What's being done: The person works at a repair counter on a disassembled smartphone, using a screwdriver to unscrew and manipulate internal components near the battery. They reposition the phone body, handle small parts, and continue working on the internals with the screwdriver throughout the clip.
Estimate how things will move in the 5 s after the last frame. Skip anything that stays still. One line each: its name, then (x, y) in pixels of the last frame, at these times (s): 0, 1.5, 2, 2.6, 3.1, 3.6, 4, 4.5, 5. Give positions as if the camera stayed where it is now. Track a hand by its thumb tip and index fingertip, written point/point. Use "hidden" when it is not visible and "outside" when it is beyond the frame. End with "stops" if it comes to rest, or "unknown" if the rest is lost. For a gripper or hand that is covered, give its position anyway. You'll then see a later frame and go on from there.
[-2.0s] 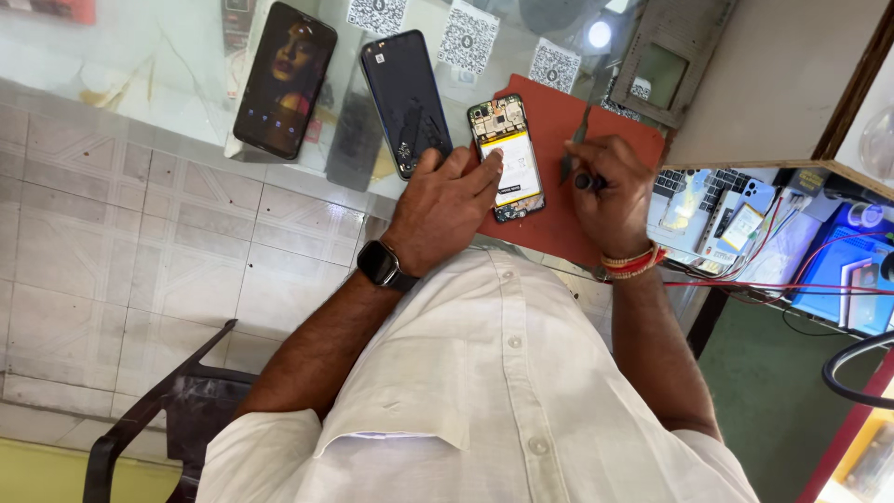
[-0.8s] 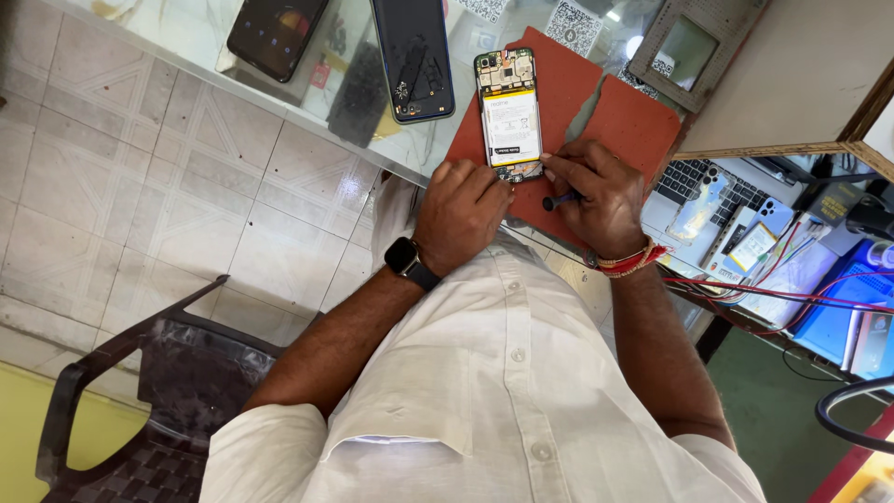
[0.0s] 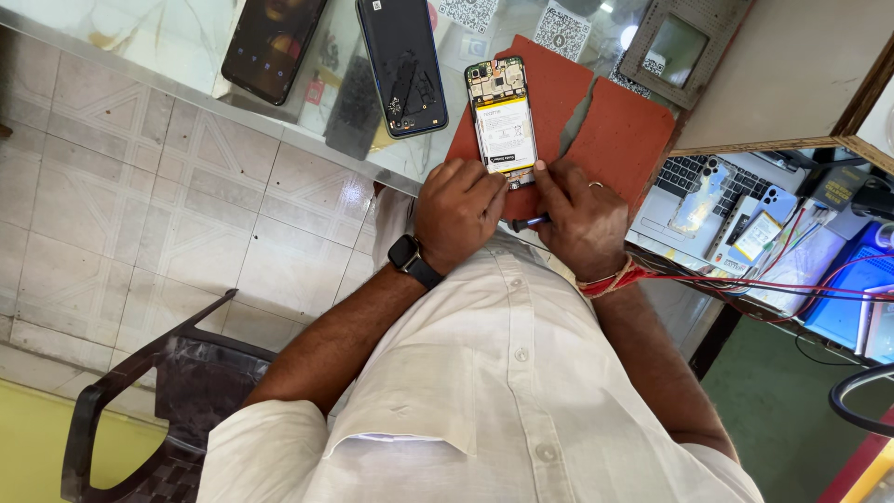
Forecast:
black and blue precision screwdriver: (532, 222) (566, 159) (560, 152) (562, 171) (559, 167) (557, 155) (555, 154) (551, 177) (539, 179)
left hand: (505, 188)/(502, 181) (500, 181)/(498, 170) (501, 178)/(495, 171) (482, 173)/(488, 165) (492, 181)/(494, 167) (501, 172)/(494, 163) stops
right hand: (546, 210)/(539, 163) (535, 168)/(555, 157) (533, 168)/(549, 152) (548, 177)/(522, 159) (556, 177)/(517, 162) (545, 163)/(519, 152) (540, 166)/(516, 153) (546, 172)/(512, 161) (533, 167)/(518, 157)

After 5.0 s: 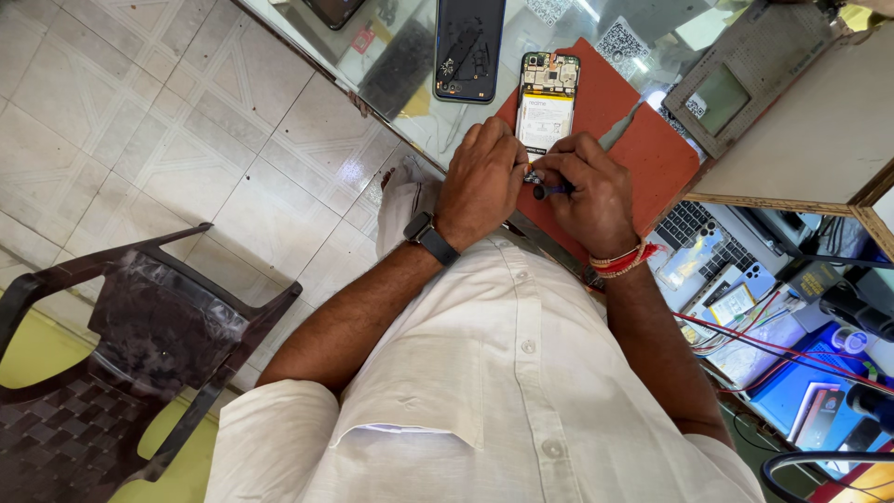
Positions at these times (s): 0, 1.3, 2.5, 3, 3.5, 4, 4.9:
black and blue precision screwdriver: (553, 189) (555, 179) (555, 179) (557, 180) (560, 174) (561, 163) (557, 178)
left hand: (523, 168)/(517, 164) (510, 203)/(513, 180) (517, 196)/(515, 179) (518, 194)/(518, 177) (517, 194)/(518, 176) (518, 194)/(518, 177) (509, 193)/(511, 182)
right hand: (551, 176)/(541, 161) (556, 174)/(546, 160) (546, 174)/(545, 164) (544, 173)/(544, 165) (539, 169)/(544, 161) (536, 167)/(545, 157) (552, 180)/(545, 159)

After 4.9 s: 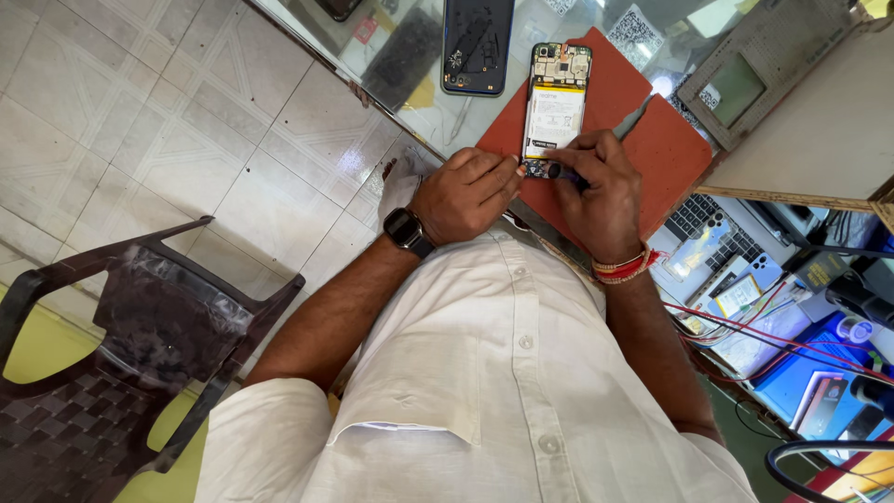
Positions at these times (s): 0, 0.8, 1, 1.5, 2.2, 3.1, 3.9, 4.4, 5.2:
opened smartphone with exposed battery: (556, 110) (545, 112) (546, 113) (543, 116) (543, 118) (540, 118) (536, 115) (532, 117) (526, 113)
black and blue precision screwdriver: (564, 172) (634, 119) (659, 121) (631, 133) (635, 134) (629, 152) (621, 170) (618, 176) (607, 173)
left hand: (515, 187)/(517, 175) (532, 202)/(555, 153) (541, 178)/(558, 125) (535, 159)/(579, 109) (534, 155)/(578, 113) (532, 168)/(550, 146) (543, 175)/(548, 150) (538, 173)/(552, 150) (530, 164)/(564, 121)
right hand: (558, 174)/(552, 152) (610, 111)/(602, 114) (655, 103)/(624, 107) (596, 131)/(606, 120) (597, 130)/(606, 122) (588, 151)/(601, 142) (580, 167)/(595, 161) (575, 174)/(591, 165) (566, 171)/(580, 164)

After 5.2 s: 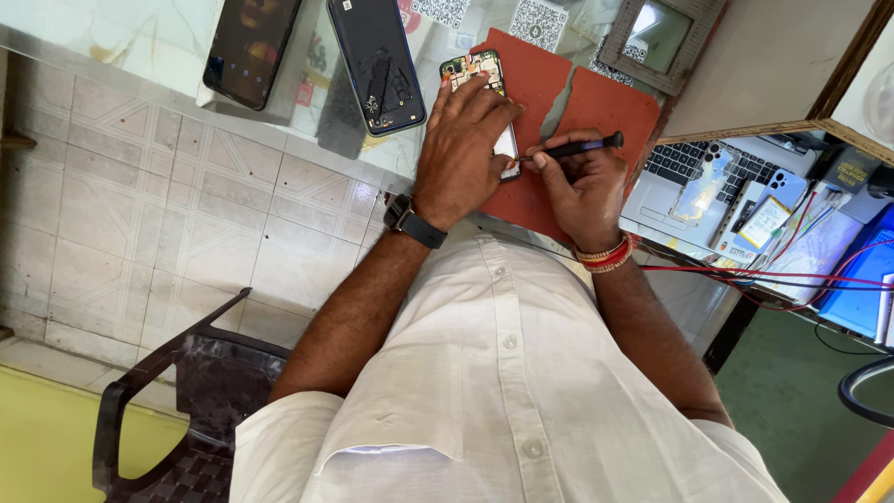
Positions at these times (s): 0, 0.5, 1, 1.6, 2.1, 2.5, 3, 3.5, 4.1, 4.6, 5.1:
black and blue precision screwdriver: (574, 148) (584, 144) (603, 135) (530, 105) (486, 16) (596, 99) (560, 93) (559, 101) stops
small black plastic cover plate: hidden hidden hidden hidden hidden hidden hidden (403, 73) (380, 87) (338, 65) (316, 72)
left hand: (503, 161)/(520, 111) (499, 155)/(522, 115) (515, 157)/(527, 108) (380, 130)/(373, 112) (334, 115)/(347, 96) (377, 81)/(398, 84) (381, 67)/(389, 70) (384, 86)/(390, 79) (365, 91)/(372, 83) (320, 78)/(329, 68) (292, 84)/(293, 74)
right hand: (539, 156)/(550, 145) (549, 153)/(559, 141) (569, 143)/(581, 129) (516, 108)/(516, 89) (499, 27)/(503, 17) (591, 112)/(609, 99) (553, 96)/(572, 93) (387, 94)/(409, 47) (396, 63)/(392, 61) (391, 31)/(387, 30) (397, 24)/(388, 13)

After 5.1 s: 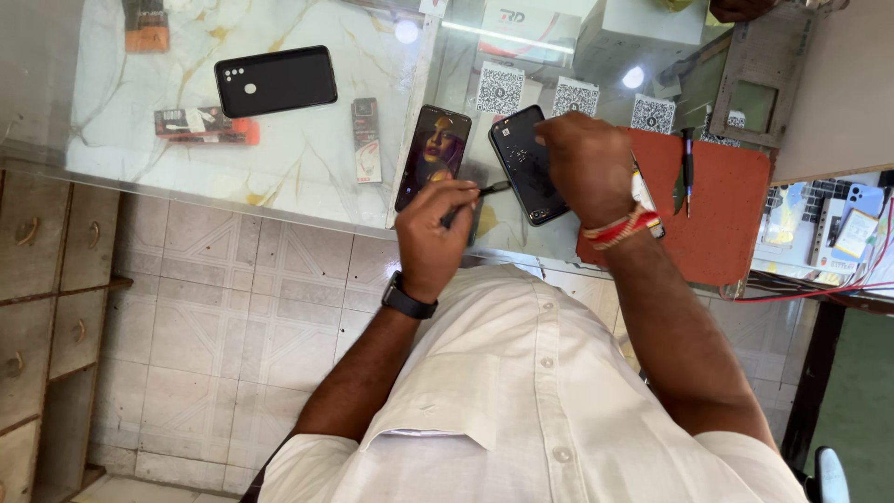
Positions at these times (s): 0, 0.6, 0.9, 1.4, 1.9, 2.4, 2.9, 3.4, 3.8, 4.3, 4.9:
small black plastic cover plate: (490, 189) (600, 266) (654, 265) (646, 242) (630, 243) stops
left hand: (469, 202)/(472, 194) (589, 272)/(594, 266) (609, 266)/(609, 260) (609, 276)/(608, 264) (601, 287)/(605, 278) (602, 284)/(606, 272) (611, 283)/(621, 268) (624, 297)/(628, 260) (624, 295)/(626, 265) (623, 295)/(624, 262) (618, 295)/(626, 252)
right hand: (546, 139)/(540, 132) (612, 269)/(615, 260) (675, 264)/(670, 255) (670, 231)/(671, 224) (654, 229)/(657, 226) (653, 228)/(657, 224) (649, 231)/(661, 229) (665, 249)/(667, 240) (664, 260)/(660, 236) (660, 263)/(655, 237) (695, 230)/(696, 210)

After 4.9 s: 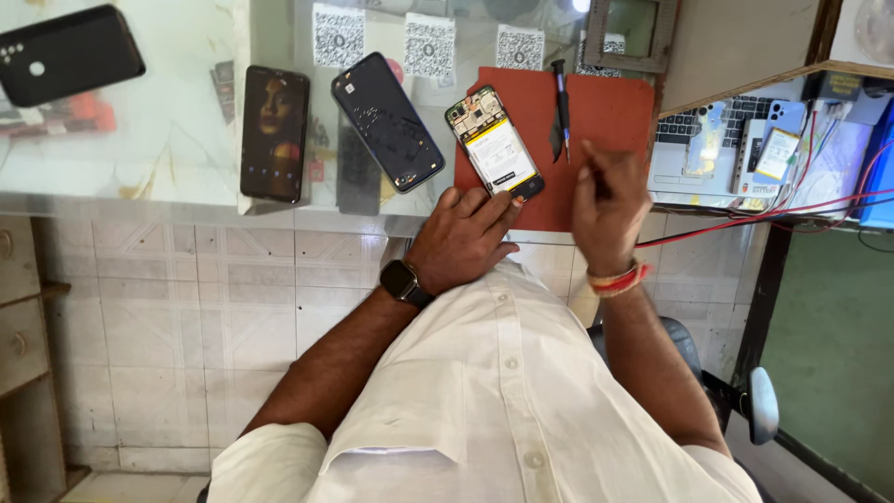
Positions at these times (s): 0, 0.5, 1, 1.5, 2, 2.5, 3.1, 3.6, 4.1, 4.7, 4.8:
black and blue precision screwdriver: (562, 108) (567, 95) (593, 168) (553, 227) (551, 222) (546, 199) (549, 206) (553, 217) (550, 199) (553, 227) (559, 220)
left hand: (513, 249)/(514, 203) (518, 233)/(509, 180) (520, 228)/(515, 187) (515, 225)/(519, 192) (506, 220)/(512, 198) (509, 219)/(514, 200) (512, 218)/(514, 206) stops
right hand: (583, 171)/(580, 149) (564, 106)/(577, 99) (584, 173)/(588, 155) (538, 196)/(534, 178) (547, 204)/(532, 182) (542, 196)/(525, 185) (550, 193)/(528, 188) (557, 194)/(534, 183) (545, 193)/(527, 182) (544, 222)/(534, 192) (546, 218)/(536, 186)

